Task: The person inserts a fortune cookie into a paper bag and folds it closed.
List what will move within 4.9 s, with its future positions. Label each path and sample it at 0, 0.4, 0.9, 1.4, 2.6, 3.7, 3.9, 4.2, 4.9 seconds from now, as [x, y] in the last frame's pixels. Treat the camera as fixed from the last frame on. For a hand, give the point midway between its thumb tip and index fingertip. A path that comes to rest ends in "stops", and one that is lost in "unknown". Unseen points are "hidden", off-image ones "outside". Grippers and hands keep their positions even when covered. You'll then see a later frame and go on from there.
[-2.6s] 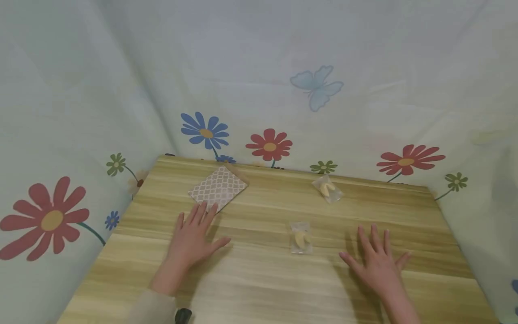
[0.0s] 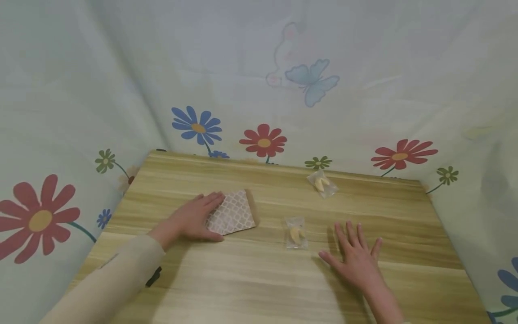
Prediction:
wrapped fortune cookie: [295, 233] [295, 233] [295, 233] [295, 233] [295, 233] [295, 233] [295, 233] [292, 235] [284, 237]

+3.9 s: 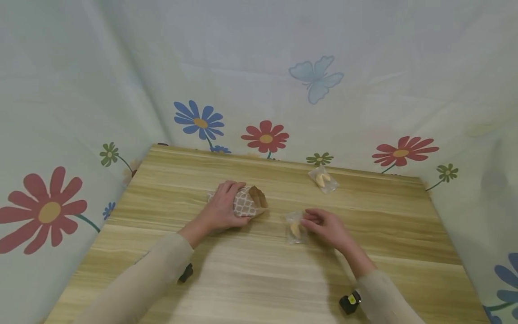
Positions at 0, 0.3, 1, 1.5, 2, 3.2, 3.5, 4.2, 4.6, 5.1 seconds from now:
patterned paper bag: [240, 202] [239, 203] [238, 204] [239, 203] [244, 205] [247, 214] [247, 213] [248, 211] [251, 211] [254, 212]
wrapped fortune cookie: [295, 228] [292, 230] [284, 232] [286, 232] [289, 206] [267, 196] [266, 196] [264, 199] hidden hidden
left hand: [243, 201] [242, 201] [242, 201] [242, 201] [248, 204] [251, 210] [250, 208] [251, 205] [254, 203] [257, 205]
right hand: [297, 214] [290, 218] [281, 227] [277, 230] [282, 203] [259, 196] [258, 195] [260, 196] [263, 194] [283, 191]

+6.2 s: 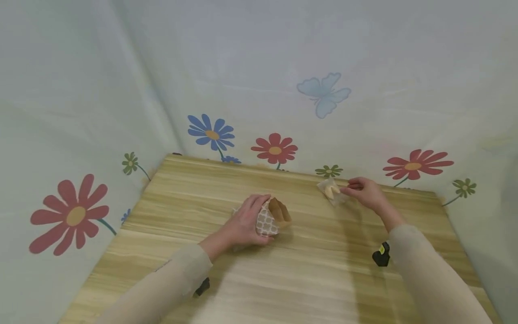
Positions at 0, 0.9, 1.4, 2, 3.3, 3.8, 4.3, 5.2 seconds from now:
wrapped fortune cookie: [332, 191] [330, 191] [328, 193] [329, 193] [300, 203] [298, 210] [295, 213] [291, 209]
right hand: [337, 185] [329, 186] [325, 186] [321, 191] [298, 201] [294, 207] [294, 210] [288, 206]

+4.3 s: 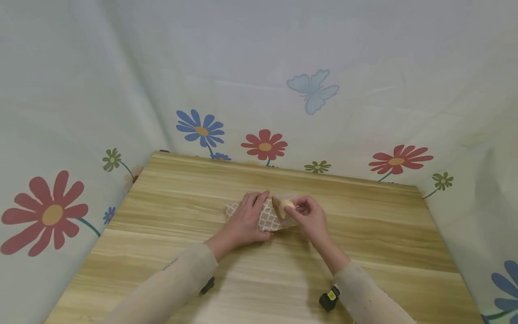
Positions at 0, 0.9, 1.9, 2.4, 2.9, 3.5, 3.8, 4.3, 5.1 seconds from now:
patterned paper bag: [260, 216] [260, 214] [262, 213] [264, 214] [265, 216] [267, 216] [268, 221] [270, 225] [269, 227]
wrapped fortune cookie: [286, 208] [281, 204] [276, 196] [277, 199] [278, 201] hidden hidden hidden hidden
left hand: [266, 212] [266, 209] [267, 204] [270, 204] [270, 205] [269, 200] [262, 192] [264, 197] [264, 196]
right hand: [284, 205] [278, 202] [279, 191] [281, 197] [279, 201] [281, 199] [279, 200] [280, 201] [281, 205]

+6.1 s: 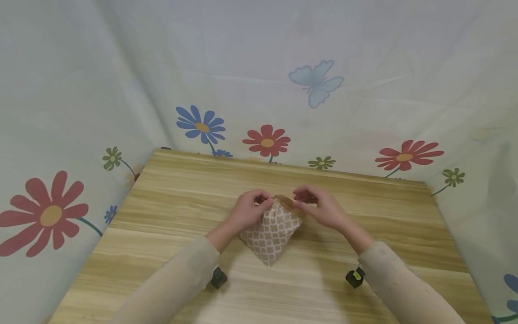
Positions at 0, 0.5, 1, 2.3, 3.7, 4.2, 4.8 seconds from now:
patterned paper bag: [271, 229] [278, 221] [281, 222] [283, 228] [282, 233] stops
right hand: [288, 198] [292, 207] [291, 206] [290, 209] [295, 213] [298, 208] [300, 210]

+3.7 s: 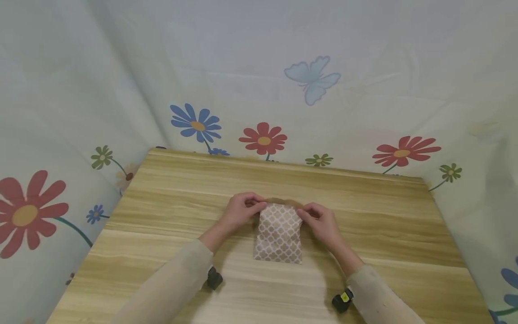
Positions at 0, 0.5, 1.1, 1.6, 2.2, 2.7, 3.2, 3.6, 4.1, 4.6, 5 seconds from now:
right hand: [292, 211] [295, 206] [297, 209] [299, 204] [278, 206] [277, 211] [276, 210] [283, 211] [288, 213] [294, 214] [293, 211]

